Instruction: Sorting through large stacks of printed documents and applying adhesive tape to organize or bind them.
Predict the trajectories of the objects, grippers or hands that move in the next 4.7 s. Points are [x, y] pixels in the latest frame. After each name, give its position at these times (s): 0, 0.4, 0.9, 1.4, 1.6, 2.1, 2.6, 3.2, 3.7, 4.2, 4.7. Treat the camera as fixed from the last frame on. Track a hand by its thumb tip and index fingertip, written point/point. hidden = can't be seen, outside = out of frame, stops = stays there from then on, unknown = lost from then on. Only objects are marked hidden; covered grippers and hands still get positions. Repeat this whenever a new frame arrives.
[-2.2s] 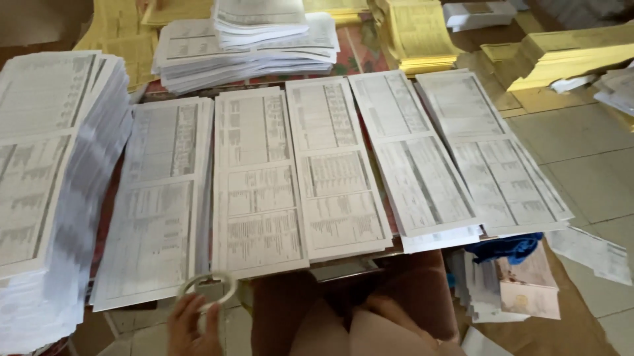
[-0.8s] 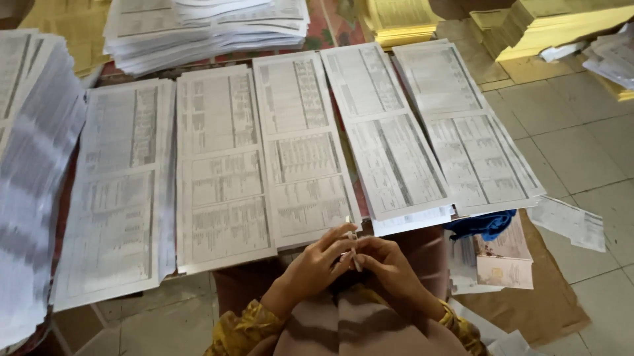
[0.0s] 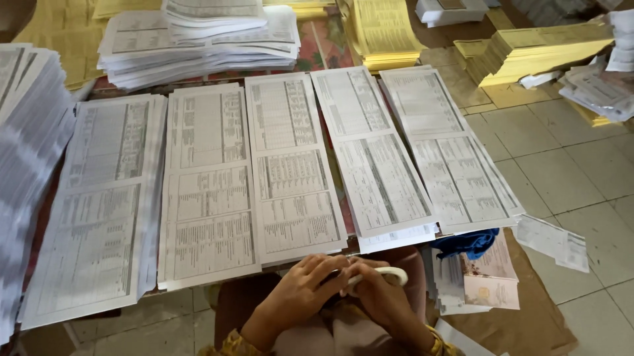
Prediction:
roll of white tape: [378, 279] [379, 285] [387, 287] [386, 299] [387, 297] [393, 292] [402, 283] [401, 293] [401, 300] [409, 296] [414, 286]
left hand: [345, 282]/[351, 274] [335, 285]/[334, 285] [317, 262]/[319, 257] [337, 271]/[336, 258] [338, 268]/[336, 269] [343, 261]/[341, 261] [329, 237]/[342, 256] [345, 253]/[343, 253] [349, 252]/[348, 253] [350, 251]/[347, 251] [349, 253]/[351, 257]
right hand: [360, 267]/[347, 272] [342, 275]/[344, 288] [346, 271]/[344, 275] [346, 275]/[345, 279] [346, 276]/[345, 278] [351, 268]/[352, 271] [355, 257]/[353, 264] [354, 261]/[355, 263] [366, 252]/[361, 248] [359, 255]/[351, 252] [362, 258]/[359, 269]

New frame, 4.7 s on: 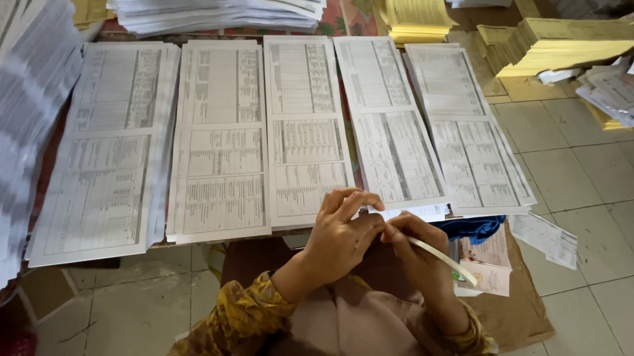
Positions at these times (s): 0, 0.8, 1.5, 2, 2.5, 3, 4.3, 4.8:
roll of white tape: [442, 259] [444, 259] [413, 262] [414, 262] [410, 260] [413, 254] [423, 241] [408, 260]
left hand: [380, 221]/[381, 225] [353, 199]/[359, 199] [363, 218]/[365, 214] [364, 213]/[364, 212] [361, 217]/[361, 215] [355, 216]/[359, 210] [350, 205]/[354, 201] [370, 234]/[365, 230]
right hand: [388, 227]/[385, 238] [395, 218]/[398, 213] [362, 217]/[358, 217] [364, 224]/[359, 219] [360, 227]/[358, 220] [359, 219]/[357, 214] [396, 203]/[374, 203] [377, 239]/[372, 198]

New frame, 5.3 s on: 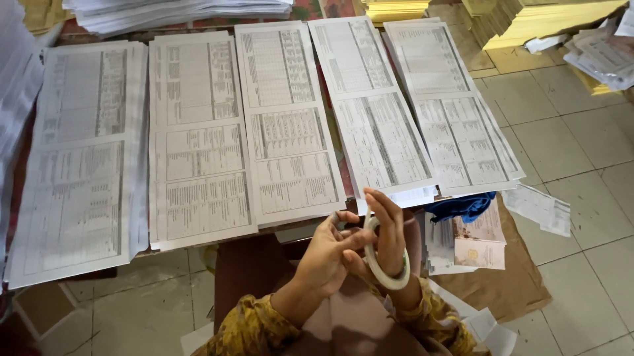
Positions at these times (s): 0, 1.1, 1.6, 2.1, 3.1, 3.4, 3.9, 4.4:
roll of white tape: [386, 254] [319, 196] [341, 200] [331, 202] [327, 201] [327, 204] [315, 200] [307, 189]
left hand: [367, 232]/[354, 220] [342, 207]/[325, 186] [343, 212]/[338, 191] [355, 218]/[350, 191] [355, 216]/[352, 187] [353, 214]/[354, 187] [346, 216]/[358, 186] [342, 208]/[352, 192]
right hand: [346, 253]/[369, 198] [353, 260]/[348, 254] [374, 202]/[364, 193] [370, 201]/[363, 213] [362, 208]/[359, 213] [357, 210]/[355, 214] [349, 212]/[351, 216] [343, 200]/[348, 207]

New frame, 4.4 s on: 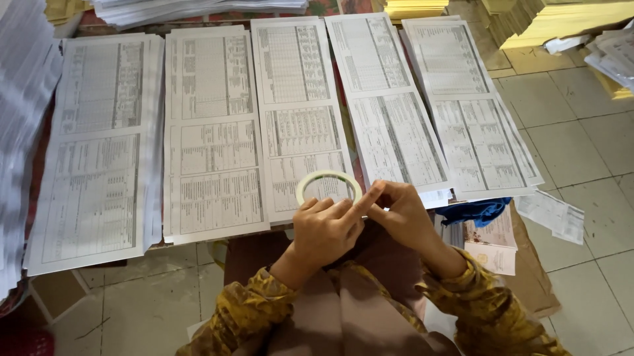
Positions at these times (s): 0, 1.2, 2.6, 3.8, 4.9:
roll of white tape: [329, 196] [214, 197] stops
left hand: [361, 214]/[372, 198] [236, 200]/[229, 179] [364, 244]/[377, 232] [366, 237]/[386, 217] [351, 250]/[377, 227]
right hand: [361, 205]/[366, 213] [368, 205]/[365, 205] [371, 243]/[356, 238] [378, 240]/[363, 237] [371, 248]/[358, 250]

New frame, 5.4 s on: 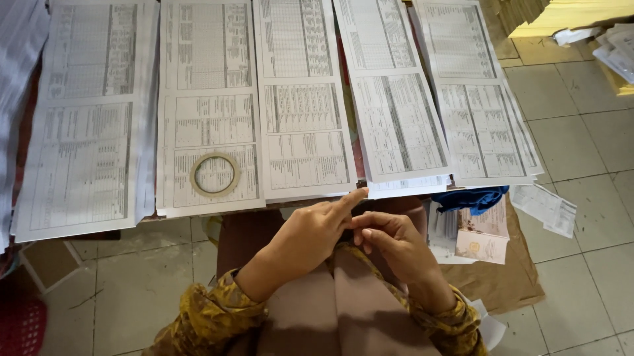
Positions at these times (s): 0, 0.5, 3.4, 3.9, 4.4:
left hand: [343, 221]/[363, 188] [344, 228]/[352, 187] outside outside [208, 266]/[211, 265]

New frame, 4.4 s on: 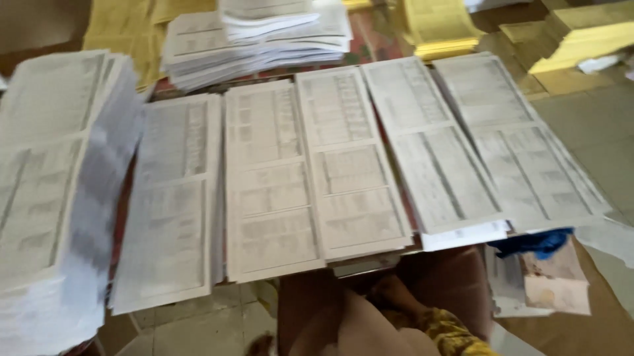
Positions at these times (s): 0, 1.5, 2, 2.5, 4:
printed form sheet: [515, 136] [515, 136] [500, 134] [506, 141] [369, 143]
left hand: [264, 325]/[266, 325] [328, 291]/[329, 285] [390, 281]/[395, 272] [452, 249]/[454, 207] [320, 256]/[292, 225]
right hand: [371, 291]/[376, 295] [546, 240]/[552, 203] [569, 216]/[570, 204] [572, 191]/[573, 168] [387, 210]/[377, 199]

